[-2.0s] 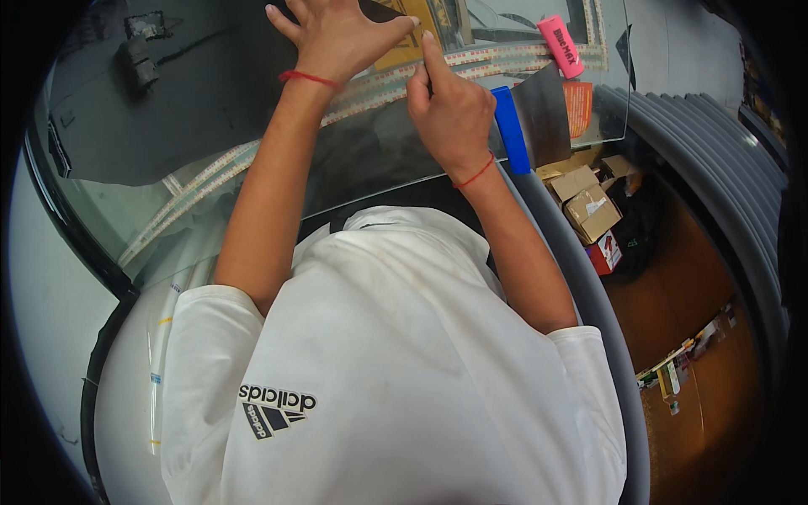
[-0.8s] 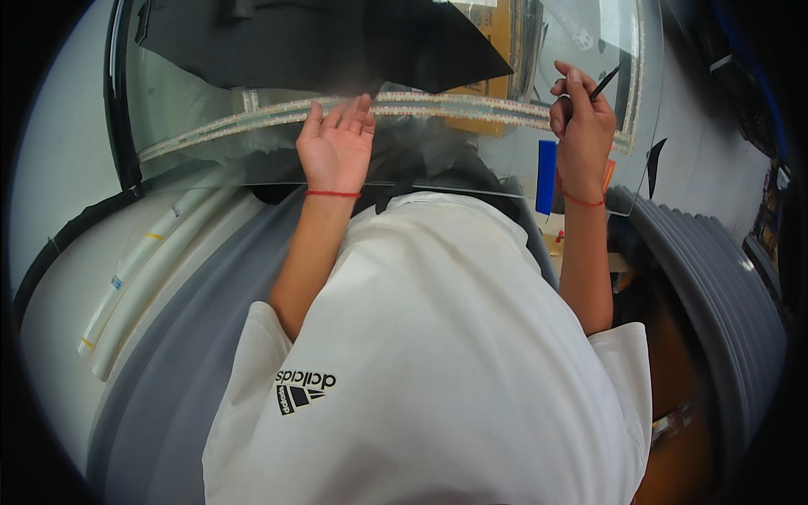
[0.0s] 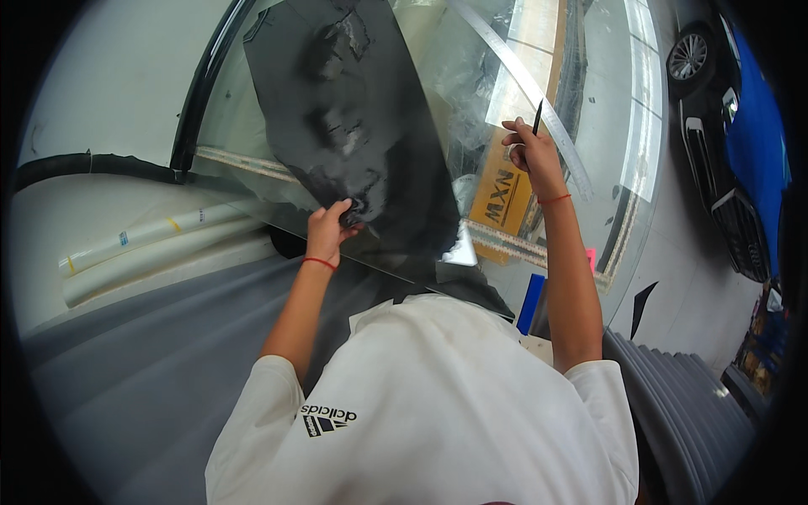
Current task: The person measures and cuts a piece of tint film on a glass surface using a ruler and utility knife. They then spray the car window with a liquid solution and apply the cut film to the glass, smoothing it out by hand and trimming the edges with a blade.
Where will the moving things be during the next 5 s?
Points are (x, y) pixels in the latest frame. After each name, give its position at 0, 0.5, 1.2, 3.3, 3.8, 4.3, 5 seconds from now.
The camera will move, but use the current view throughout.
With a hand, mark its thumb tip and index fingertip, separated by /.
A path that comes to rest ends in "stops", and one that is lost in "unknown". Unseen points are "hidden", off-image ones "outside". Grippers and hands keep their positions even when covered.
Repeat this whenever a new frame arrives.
dark tint film sheet: (353, 133) (296, 137) (319, 77) stops
slim black utility knife: (537, 120) (336, 73) (337, 130) (440, 77) (528, 164) (517, 191) (440, 60)
left hand: (347, 200)/(347, 207) (263, 235)/(265, 238) (216, 209)/(209, 206) (439, 42)/(411, 5) (466, 117)/(477, 73) (430, 46)/(430, 39) (434, 43)/(408, 9)
right hand: (518, 121)/(503, 128) (351, 104)/(343, 89) (338, 144)/(349, 138) (440, 77)/(448, 58) (526, 163)/(550, 146) (503, 196)/(524, 176) (436, 63)/(441, 48)

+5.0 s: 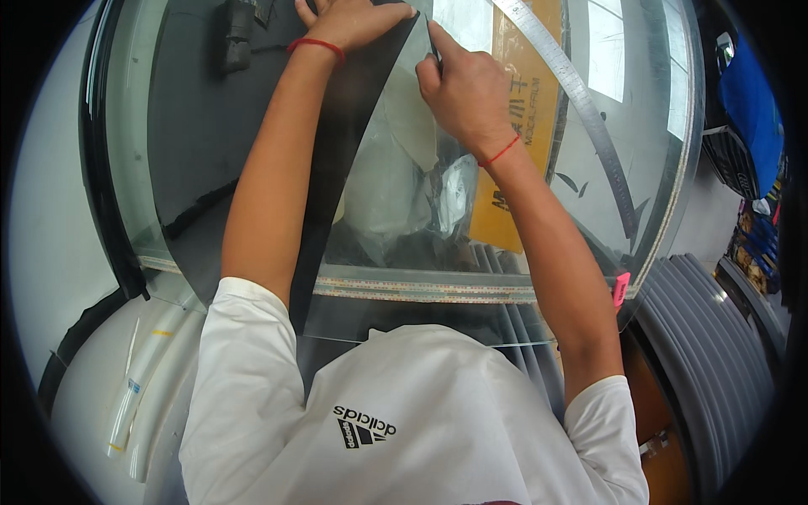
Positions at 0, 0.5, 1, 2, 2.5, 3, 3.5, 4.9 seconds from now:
slim black utility knife: (436, 53) (426, 48) (550, 158) (659, 352) (614, 336) (613, 379) (607, 381) (551, 339)
pink blade snapper box: (621, 289) (621, 289) (621, 289) (621, 289) (615, 282) (614, 346) (604, 362) (520, 306)
right hand: (430, 61)/(432, 31) (426, 58)/(427, 32) (423, 56)/(428, 27) (661, 351)/(659, 335) (607, 345)/(603, 333) (618, 385)/(602, 382) (612, 386)/(598, 387) (552, 353)/(545, 330)

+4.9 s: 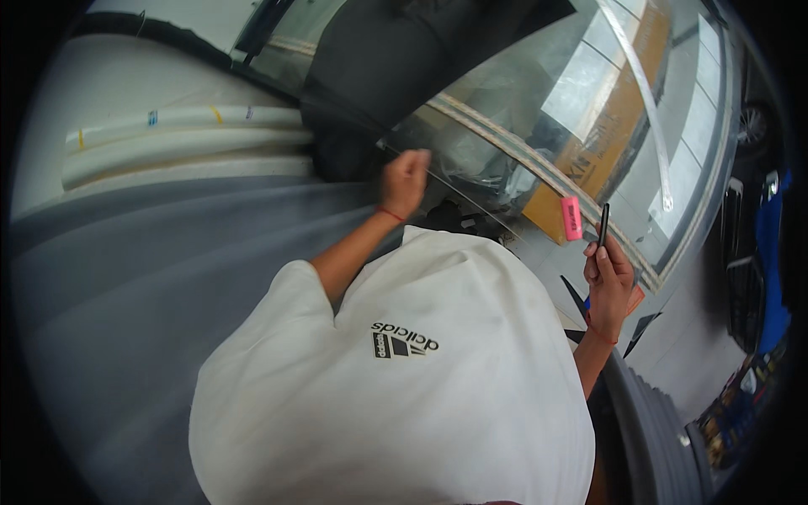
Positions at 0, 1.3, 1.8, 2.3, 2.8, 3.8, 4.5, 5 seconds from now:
dark tint film sheet: (398, 69) (359, 109) (386, 75) (389, 43) (460, 85) (470, 76) stops
slim black utility knife: (602, 230) (422, 118) (462, 93) (429, 39) (620, 128) (655, 317) (663, 310) (669, 263)
pink blade snapper box: (572, 218) (572, 218) (572, 218) (572, 218) (572, 218) (593, 188) (610, 181) (610, 181)
metal scraper with blue handle: (612, 283) (612, 283) (612, 283) (612, 283) (612, 283) (612, 283) (620, 282) (572, 172)
left hand: (421, 158)/(417, 169) (266, 160)/(274, 155) (259, 167)/(270, 160) (283, 197)/(292, 188) (426, 202)/(425, 202) (600, 263)/(622, 214) (601, 310)/(631, 267) (542, 204)/(584, 152)
right hand: (601, 246)/(598, 222) (392, 126)/(397, 136) (436, 91)/(440, 104) (423, 42)/(434, 55) (606, 132)/(603, 133) (648, 327)/(639, 318) (660, 319)/(656, 297) (666, 273)/(657, 253)

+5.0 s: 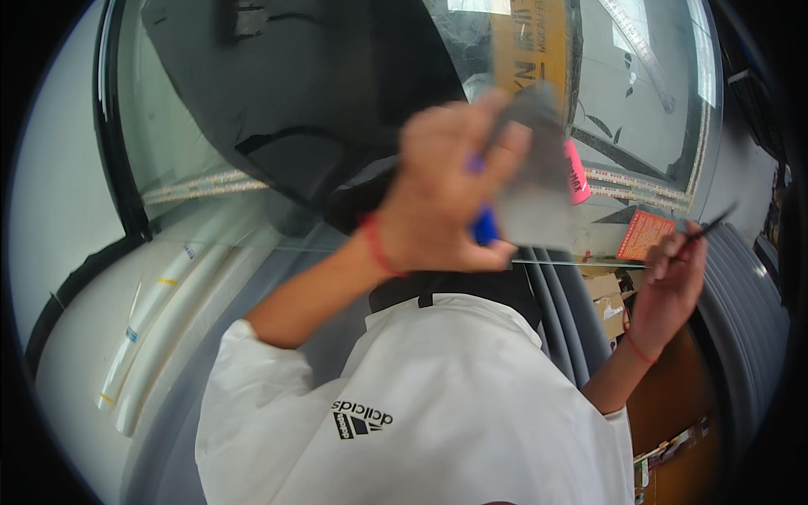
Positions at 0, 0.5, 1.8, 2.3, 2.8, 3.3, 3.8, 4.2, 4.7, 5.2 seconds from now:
slim black utility knife: (703, 231) (588, 137) (515, 122) (476, 104) (474, 106) (469, 100) (478, 120) (513, 72) (593, 235) (662, 302)
metal scraper with blue handle: (520, 177) (422, 96) (422, 109) (423, 105) (422, 107) (424, 110) (427, 114) (427, 112) (418, 107) (587, 92)
left hand: (499, 237)/(526, 136) (407, 158)/(430, 76) (415, 156)/(424, 73) (417, 158)/(435, 74) (414, 146)/(421, 71) unknown
right hand: (700, 248)/(684, 218) (579, 161)/(567, 153) (514, 147)/(515, 105) (480, 125)/(470, 80) (478, 125)/(467, 81) (472, 125)/(463, 82) (482, 140)/(471, 97) (489, 90)/(502, 73) (569, 227)/(583, 243) (651, 289)/(656, 274)

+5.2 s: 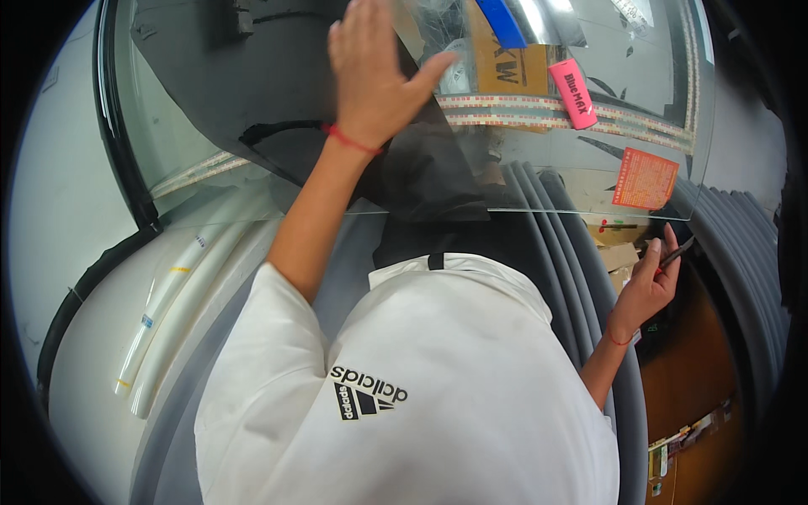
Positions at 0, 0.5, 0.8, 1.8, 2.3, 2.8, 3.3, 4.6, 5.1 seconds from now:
dark tint film sheet: (297, 82) (307, 104) (305, 112) (337, 162) (331, 172) (331, 174) (328, 161) (330, 157) (296, 152)
slim black utility knife: (673, 255) (665, 220) (667, 215) (631, 97) stops
left hand: (448, 63)/outside (425, 85)/(390, 26) (437, 96)/(401, 33) (368, 229)/(375, 224) (369, 229)/(376, 228) (371, 226)/(377, 232) (370, 226)/(375, 228) (381, 245)/(379, 248) (431, 110)/(334, 73)
right hand: (658, 239)/(663, 223) (648, 218)/(651, 200) (648, 216)/(648, 196) (491, 122)/(487, 134) (392, 67)/(397, 76) (394, 63)/(399, 71) (390, 57)/(400, 67) (442, 171)/(441, 159) (421, 265)/(421, 215)

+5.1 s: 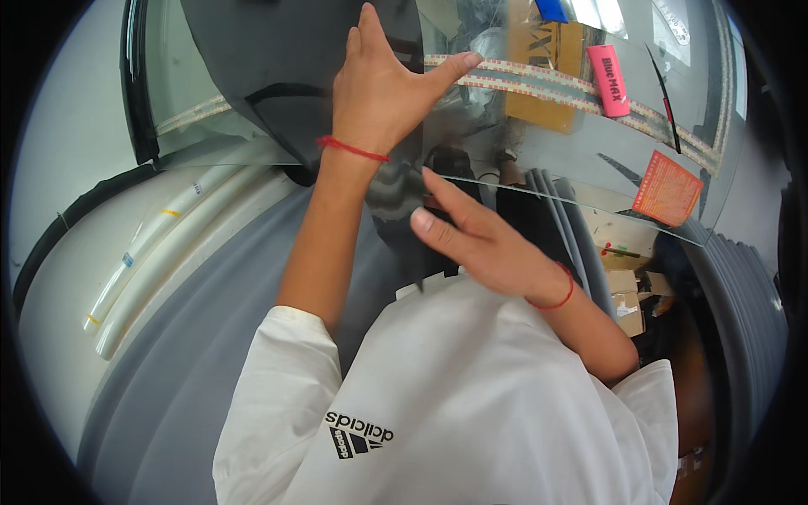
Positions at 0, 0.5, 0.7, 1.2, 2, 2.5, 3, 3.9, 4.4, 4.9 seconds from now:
dark tint film sheet: (309, 82) (276, 36) (264, 37) (324, 30) stops
slim black utility knife: (668, 107) (668, 107) (668, 107) (661, 96) (670, 196) (643, 193) (642, 193) (674, 142) (579, 65) (569, 70)
pink blade snapper box: (609, 81) (609, 81) (609, 81) (609, 81) (614, 103) (625, 133) (623, 131) (637, 110) stops
metal scraper with blue handle: (581, 14) (581, 14) (581, 14) (581, 14) (581, 14) (581, 14) (581, 14) outside (383, 20) (397, 19)
left hand: (460, 66)/(368, 14) (321, 63)/(328, 72) (310, 63)/(316, 71) (422, 64)/(383, 31) (621, 127)/(629, 99) (597, 118)/(652, 132) (596, 112)/(650, 133) (565, 25)/outside (385, 80)/(385, 2) (396, 76)/outside
right hand: (417, 219)/(427, 176) (387, 175)/(382, 158) (385, 159)/(381, 143) (673, 105)/(681, 107) (683, 216)/(657, 224) (667, 209)/(643, 227) (662, 208)/(642, 224) (681, 153)/(667, 122) (580, 75)/(567, 60) (571, 74)/(559, 61)

